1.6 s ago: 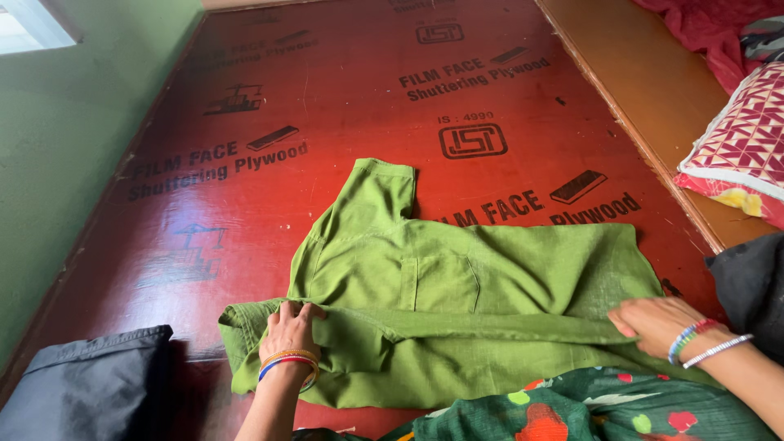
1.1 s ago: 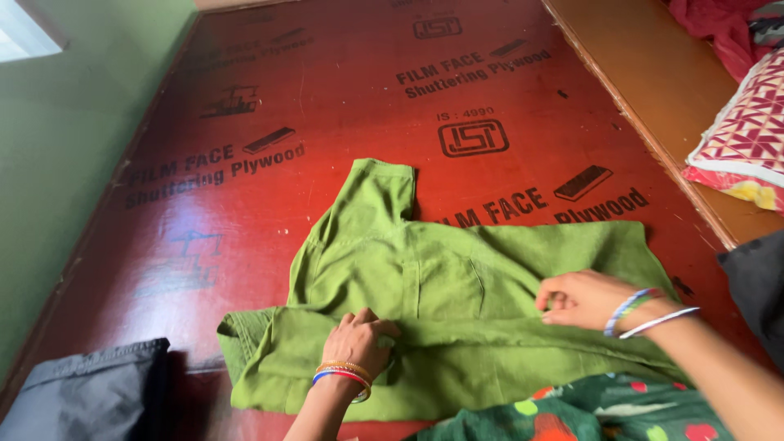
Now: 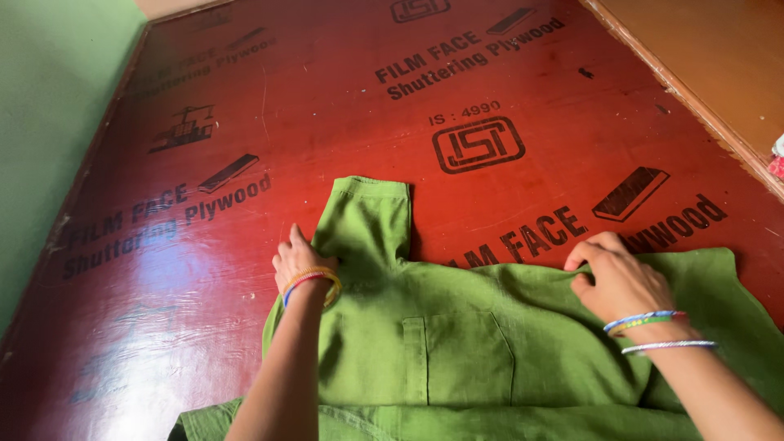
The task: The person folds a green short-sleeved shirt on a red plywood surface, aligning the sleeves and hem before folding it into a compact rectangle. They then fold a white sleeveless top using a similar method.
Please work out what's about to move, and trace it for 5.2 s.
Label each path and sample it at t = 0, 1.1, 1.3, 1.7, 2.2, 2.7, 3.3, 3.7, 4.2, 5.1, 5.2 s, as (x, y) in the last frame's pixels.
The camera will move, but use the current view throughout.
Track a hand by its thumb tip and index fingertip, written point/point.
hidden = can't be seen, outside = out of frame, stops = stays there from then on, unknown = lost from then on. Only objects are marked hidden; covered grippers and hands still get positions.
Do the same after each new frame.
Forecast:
green short-sleeved shirt: (472, 355) (473, 401) (486, 409) (485, 413) outside outside (462, 428) (465, 412) (439, 419) (463, 414) (464, 412)
left hand: (334, 261)/(293, 227) (267, 358)/(269, 343) (264, 400)/(264, 393) outside (241, 409)/(236, 402) (268, 403)/(269, 387) (383, 431)/(382, 371) (429, 414)/(423, 362) (637, 350)/(637, 312) (680, 308)/(664, 304) (678, 308)/(662, 304)
right hand: (579, 283)/(578, 268) (696, 365)/(693, 339) (700, 387)/(695, 353) (664, 404)/(694, 393) (725, 364)/(679, 333) (686, 360)/(683, 344) (562, 370)/(545, 337) (658, 317)/(630, 299) (702, 319)/(681, 292) (707, 304)/(701, 292) (699, 306)/(693, 288)

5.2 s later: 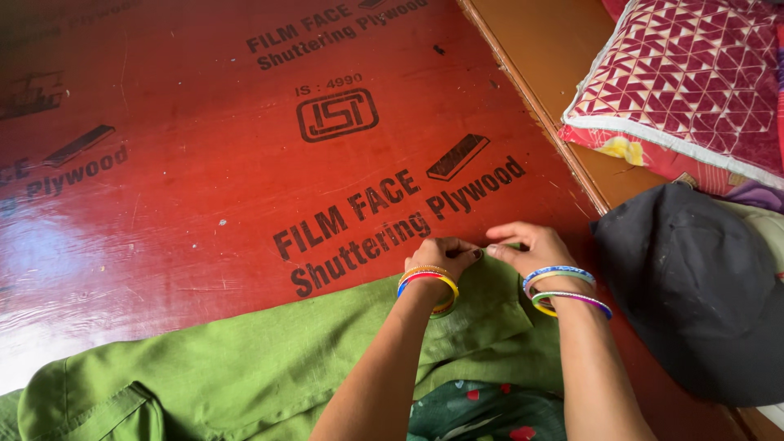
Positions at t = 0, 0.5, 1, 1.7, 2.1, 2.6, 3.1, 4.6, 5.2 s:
green short-sleeved shirt: (300, 358) (288, 366) (275, 363) (294, 342) (332, 347) (330, 348) (324, 351) (327, 340) (312, 351)
left hand: (477, 254)/(472, 252) (465, 259)/(464, 252) (434, 262)/(435, 256) (425, 265)/(423, 255) (388, 268)/(387, 261) (384, 272)/(383, 261) (370, 274)/(367, 266) (347, 283)/(351, 271) (315, 305)/(325, 284)
right hand: (492, 251)/(493, 237) (481, 252)/(480, 237) (460, 256)/(455, 241) (443, 256)/(441, 242) (438, 253)/(433, 248) (416, 260)/(419, 260) (400, 261)/(400, 253) (365, 275)/(363, 270) (338, 298)/(341, 281)

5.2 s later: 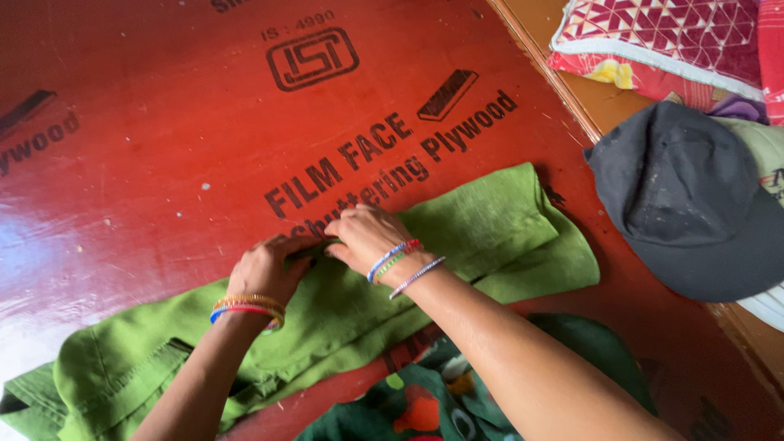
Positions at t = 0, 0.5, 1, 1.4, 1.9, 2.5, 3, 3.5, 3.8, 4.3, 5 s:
green short-sleeved shirt: (312, 306) (315, 322) (312, 324) (330, 329) (344, 330) (387, 314) (359, 309) (369, 279) stops
left hand: (309, 261)/(316, 240) (289, 278)/(291, 263) (255, 291)/(251, 279) (273, 291)/(268, 281) (247, 300)/(242, 287) (199, 310)/(190, 294) (172, 310)/(144, 287) (170, 345)/(58, 341) (168, 349)/(61, 362) (149, 348)/(91, 359) (136, 334)/(139, 331)
right hand: (332, 251)/(332, 234) (320, 265)/(321, 252) (318, 263)/(320, 256) (305, 287)/(303, 271) (307, 283)/(311, 277) (331, 265)/(332, 261) (316, 267)/(304, 246) (242, 348)/(215, 321) (181, 388)/(156, 349) (190, 397)/(187, 340) (168, 383)/(192, 319)

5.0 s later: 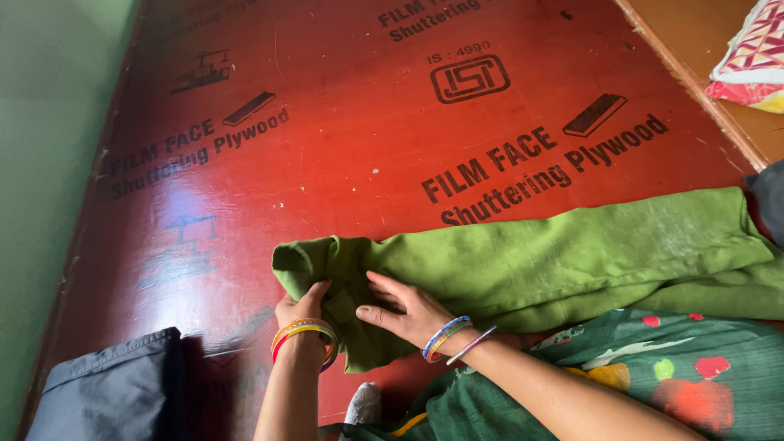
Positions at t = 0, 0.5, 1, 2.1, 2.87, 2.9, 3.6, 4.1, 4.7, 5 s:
green short-sleeved shirt: (521, 269) (537, 266) (561, 257) (564, 251) (555, 253) (555, 253) (582, 250) (576, 249) (543, 249) (500, 261)
left hand: (324, 277)/(321, 278) (421, 292)/(387, 254) (445, 285)/(423, 234) (433, 278)/(398, 241) (412, 249)/(414, 231) (416, 249)/(420, 230) (509, 294)/(489, 245) (499, 297)/(490, 252) (419, 237)/(430, 240) (458, 244)/(451, 226)
right hand: (362, 314)/(371, 273) (403, 257)/(396, 256) (452, 264)/(454, 261) (455, 265)/(461, 226) (443, 265)/(429, 263) (445, 266)/(430, 265) (516, 237)/(506, 199) (496, 267)/(493, 235) (476, 246)/(467, 233) (475, 253)/(468, 246)

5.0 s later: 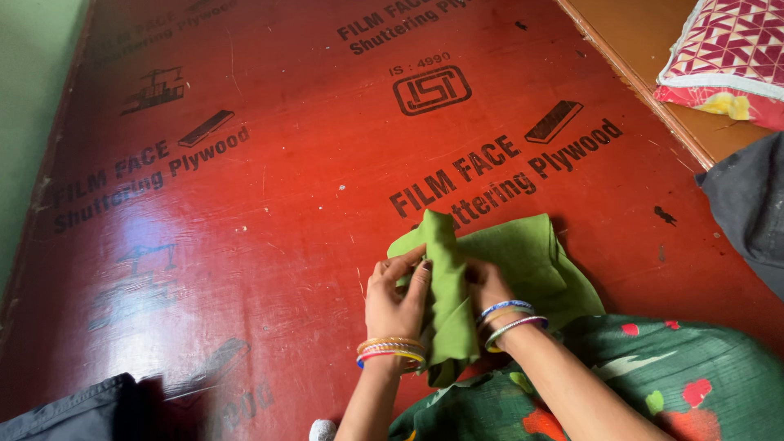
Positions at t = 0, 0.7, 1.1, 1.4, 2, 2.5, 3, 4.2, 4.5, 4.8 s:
green short-sleeved shirt: (472, 282) (501, 280) (503, 278) (488, 272) (458, 272) (452, 275) (444, 273) (448, 280) (449, 276) (492, 267)
left hand: (427, 269)/(420, 249) (479, 301)/(465, 259) (416, 270)/(417, 271) (432, 265)/(434, 254) (416, 255)/(435, 253) (429, 263)/(424, 258) (440, 269)/(425, 261) (443, 275)/(427, 262) (440, 270)/(423, 263) (482, 263)/(472, 256)
right hand: (447, 273)/(440, 265) (477, 287)/(470, 266) (440, 293)/(473, 255) (451, 295)/(457, 247) (487, 244)/(467, 250) (473, 251)/(464, 256) (463, 258)/(463, 258) (460, 261)/(457, 257) (474, 259)/(464, 252) (529, 244)/(512, 235)

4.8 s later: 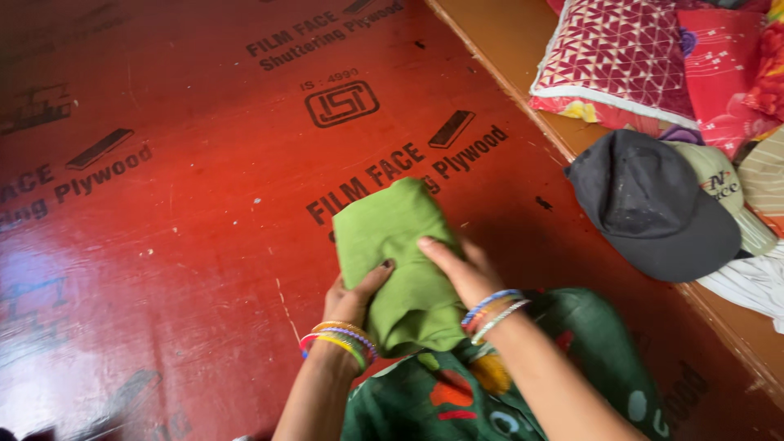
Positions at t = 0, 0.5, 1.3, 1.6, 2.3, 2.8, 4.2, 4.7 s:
green short-sleeved shirt: (399, 266) (622, 254) (708, 296) (696, 282) (645, 262) hidden outside outside
white sleeveless top: (750, 284) (750, 284) outside outside (711, 131) (309, 269) outside outside
left hand: (389, 263)/(383, 258) (610, 250)/(582, 224) (704, 289)/(656, 252) (685, 277)/(632, 240) (593, 196)/(535, 166) (325, 268)/(329, 229) outside outside
right hand: (425, 241)/(415, 235) (718, 224)/(649, 226) (751, 289)/(763, 268) (771, 293)/(770, 275) outside (343, 172)/(325, 148) outside outside

